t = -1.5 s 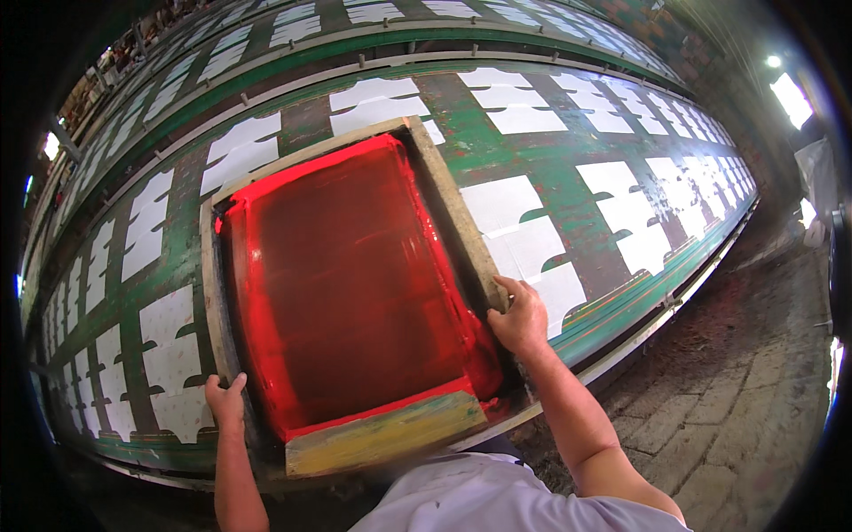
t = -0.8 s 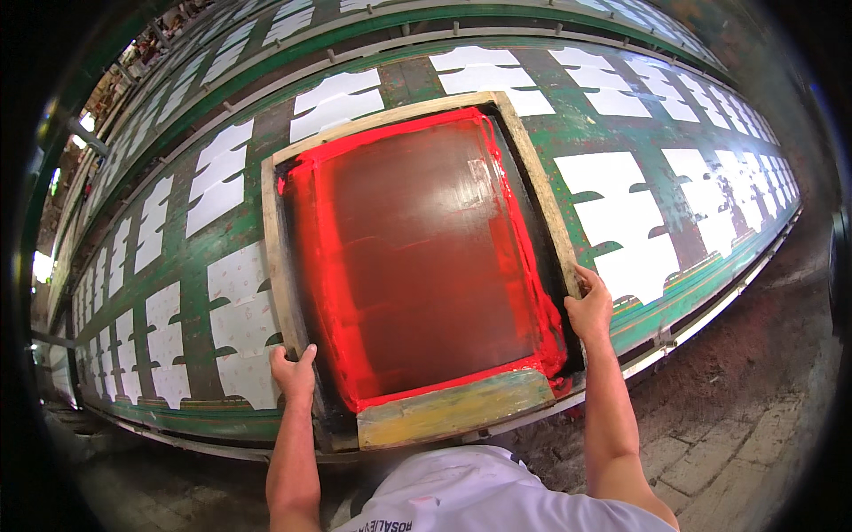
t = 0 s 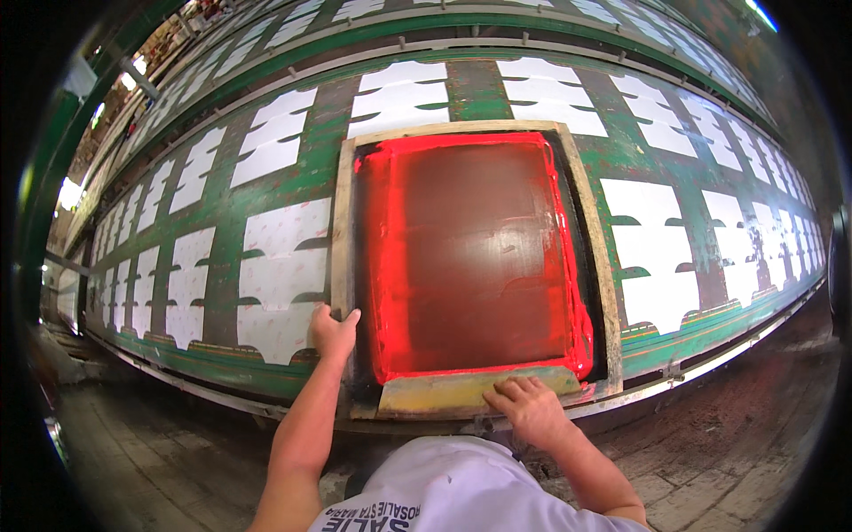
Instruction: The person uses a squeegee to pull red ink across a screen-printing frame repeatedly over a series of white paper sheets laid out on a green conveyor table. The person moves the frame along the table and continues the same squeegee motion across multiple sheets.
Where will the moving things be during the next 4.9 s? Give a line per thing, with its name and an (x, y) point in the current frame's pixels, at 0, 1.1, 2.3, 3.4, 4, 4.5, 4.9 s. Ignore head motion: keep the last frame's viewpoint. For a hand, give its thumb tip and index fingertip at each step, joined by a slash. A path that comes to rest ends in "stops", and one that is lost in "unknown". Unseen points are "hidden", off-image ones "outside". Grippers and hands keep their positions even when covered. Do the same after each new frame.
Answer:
yellowish wooden squeegee: (477, 392) (476, 322) (468, 154) (485, 386) (478, 388) (481, 397) (484, 398)
left hand: (355, 312)/(334, 311) (346, 302)/(340, 293) (331, 317)/(330, 309) (357, 294)/(337, 290) (343, 297)/(322, 304) (351, 310)/(329, 311) (347, 312)/(330, 312)
right hand: (502, 411)/(488, 394) (485, 327)/(470, 311) (477, 157)/(474, 155) (471, 404)/(479, 379) (588, 331)/(600, 307) (599, 315)/(611, 284) (612, 310)/(618, 286)

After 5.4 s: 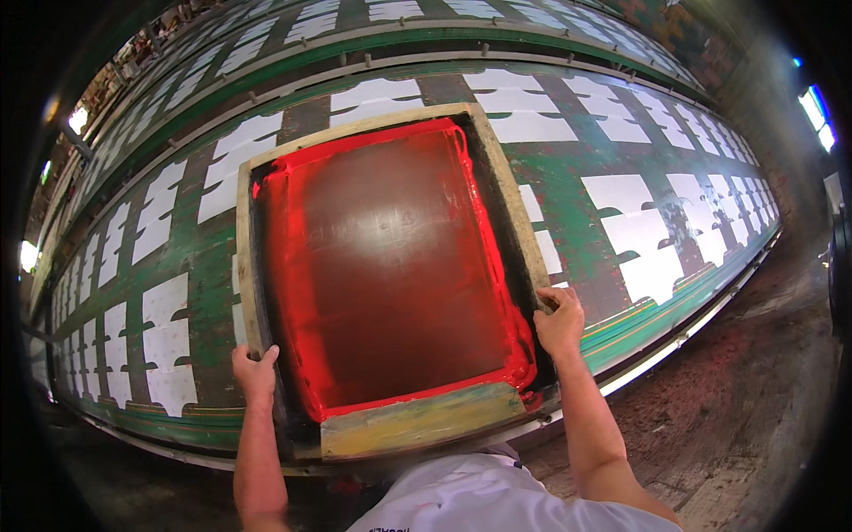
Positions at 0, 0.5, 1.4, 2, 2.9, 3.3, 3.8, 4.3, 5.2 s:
wooden screen-printing frame with red mesh: (389, 270) (479, 259) (481, 269) (479, 272) (478, 261) (474, 261) (487, 273) (491, 280) (496, 267)
yellowish wooden squeegee: (422, 420) (515, 400) (530, 386) (530, 391) (465, 178) (462, 157) (492, 236) (529, 369) (521, 394)
left hand: (273, 349)/(256, 353) (360, 345)/(340, 350) (382, 333)/(356, 337) (370, 317)/(361, 317) (355, 339)/(356, 340) (355, 343)/(355, 345) (354, 331)/(357, 341) (377, 318)/(355, 320) (361, 324)/(342, 340)
right hand: (539, 312)/(541, 294) (605, 300)/(606, 282) (554, 393)/(536, 386) (545, 394)/(521, 383) (475, 180)/(460, 174) (474, 156)/(456, 153) (502, 237)/(488, 235) (536, 374)/(523, 365) (602, 304)/(611, 275)

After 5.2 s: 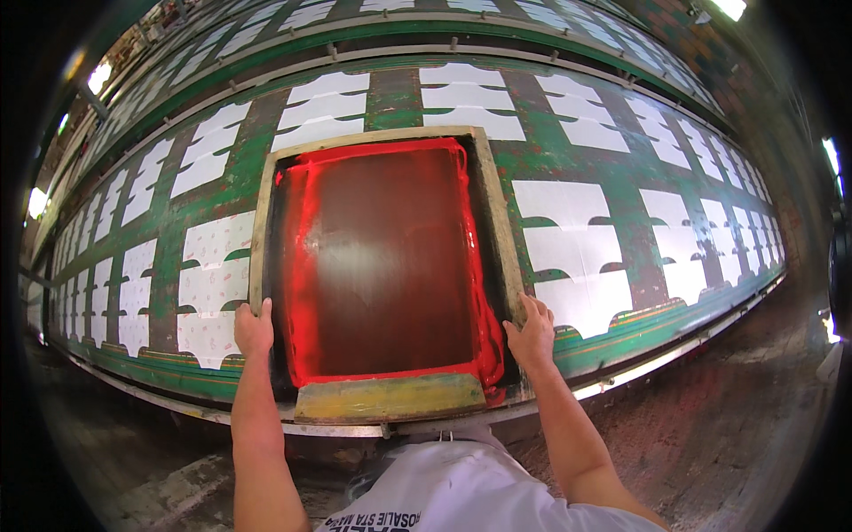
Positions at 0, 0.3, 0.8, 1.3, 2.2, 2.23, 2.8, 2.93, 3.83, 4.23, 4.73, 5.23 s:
wooden screen-printing frame with red mesh: (386, 266) (386, 266) (398, 258) (494, 237) (549, 254) (550, 250) (559, 245) (559, 250) (554, 251) (551, 244) (556, 248) (577, 259)
yellowish wooden squeegee: (390, 398) (387, 395) (401, 396) (553, 364) (642, 343) (638, 341) (622, 349) (622, 361) (575, 194) (554, 141) (574, 174) (609, 305)
left hand: (267, 300)/(253, 312) (270, 308)/(255, 316) (270, 313)/(260, 314) (372, 297)/(353, 303) (458, 300)/(436, 308) (459, 298)/(437, 305) (475, 275)/(446, 274) (474, 273)/(447, 273) (463, 285)/(448, 289) (461, 289)/(450, 295) (455, 289)/(443, 291) (656, 396)/(630, 419)
right hand: (507, 325)/(523, 294) (509, 317)/(527, 282) (523, 308)/(531, 280) (615, 290)/(620, 266) (622, 356)/(621, 336) (617, 366)/(613, 349) (608, 352)/(592, 342) (610, 362)/(594, 351) (567, 206)/(551, 196) (556, 151)/(538, 143) (564, 186)/(552, 183) (592, 305)/(578, 296)

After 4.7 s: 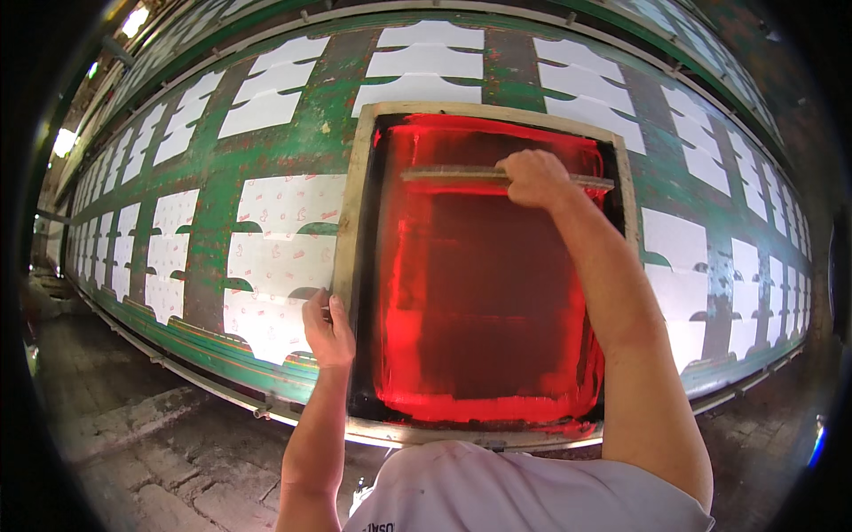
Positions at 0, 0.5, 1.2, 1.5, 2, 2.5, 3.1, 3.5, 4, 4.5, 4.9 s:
wooden screen-printing frame with red mesh: (490, 266) (483, 299) (483, 299) (496, 294) (494, 269) (504, 269) (593, 264) (647, 274) (662, 277) (649, 274) (654, 278)
yellowish wooden squeegee: (509, 177) (483, 384) (463, 471) (482, 484) (478, 423) (484, 423) (590, 415) (654, 406) (668, 402) (686, 402) (686, 408)
left hand: (334, 299)/(329, 296) outside outside (517, 478)/(516, 478) (353, 293)/(327, 280) (347, 280)/(324, 277) (433, 270)/(407, 273) (539, 295)/(518, 296) (564, 298)/(546, 298) (579, 293)/(554, 286) (597, 281)/(567, 267)
right hand: (517, 186)/(506, 180) (506, 355)/(492, 338) (478, 447)/(486, 413) (584, 419)/(594, 401) (613, 347)/(636, 318) (618, 349)/(637, 321) (687, 337)/(700, 313) (711, 339)/(720, 319) (715, 343)/(727, 324) (678, 405)/(672, 395) (678, 400)/(669, 388)

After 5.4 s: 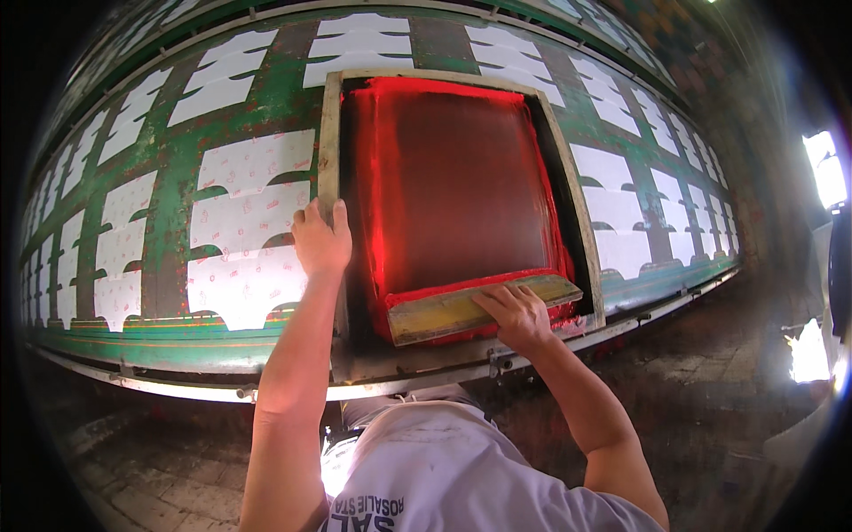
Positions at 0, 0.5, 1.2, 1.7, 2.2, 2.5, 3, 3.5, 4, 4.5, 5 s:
wooden screen-printing frame with red mesh: (450, 206) (453, 202) (449, 201) (454, 212) (461, 215) (458, 202) (474, 204) (468, 201) (528, 190) (597, 199) (615, 203)
yellowish wooden squeegee: (485, 307) (466, 147) (459, 85) (481, 176) (502, 317) (506, 335) (486, 331) (493, 334) (542, 318) (622, 300) (640, 296)
left hand: (339, 204)/(313, 200) (326, 215)/(308, 216) (318, 221)/(303, 222) (323, 212)/(303, 210) (337, 208)/(307, 202) (331, 206)/(298, 214) (319, 209)/(290, 222) (314, 230)/(289, 234) (357, 199)/(340, 206) (493, 207)/(478, 212) (526, 209)/(515, 214)
right hand: (499, 311)/(478, 294) (471, 160)/(453, 148) (466, 97)/(451, 90) (481, 184)/(467, 179) (495, 318)/(489, 305) (480, 358)/(483, 325) (575, 271)/(585, 248) (575, 263)/(586, 236) (616, 243)/(625, 218) (653, 251)/(657, 232) (664, 255)/(670, 237)

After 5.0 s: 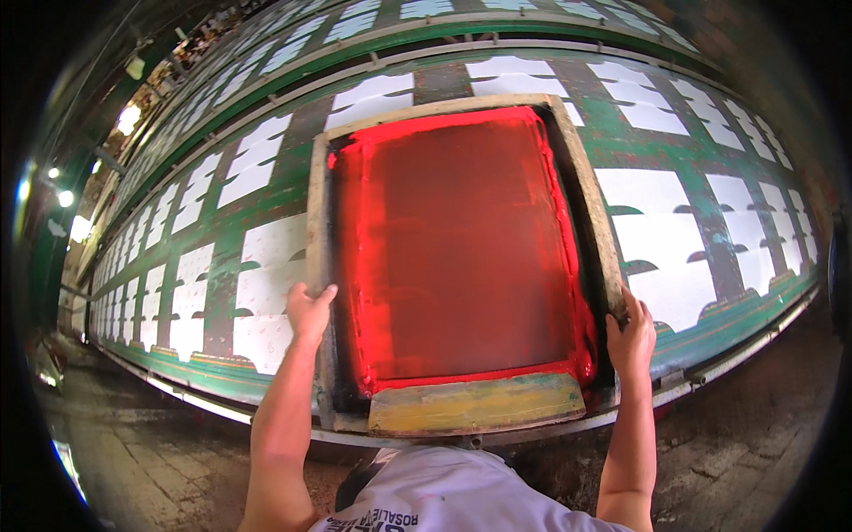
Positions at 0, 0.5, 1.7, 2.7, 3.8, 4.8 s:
wooden screen-printing frame with red mesh: (459, 255) (453, 262) (449, 271) (452, 267) (472, 268) (466, 265)
yellowish wooden squeegee: (477, 404) (470, 392) (465, 247) (455, 159) (477, 404) (477, 413)
left hand: (333, 287)/(317, 295) (351, 287)/(329, 287) (333, 280)/(324, 277) (321, 287)/(318, 289) (342, 276)/(322, 280) (333, 292)/(314, 292)
right hand: (609, 322)/(623, 287) (499, 408)/(478, 392) (475, 255)/(454, 239) (460, 163)/(455, 161) (456, 436)/(463, 395) (605, 317)/(612, 281)

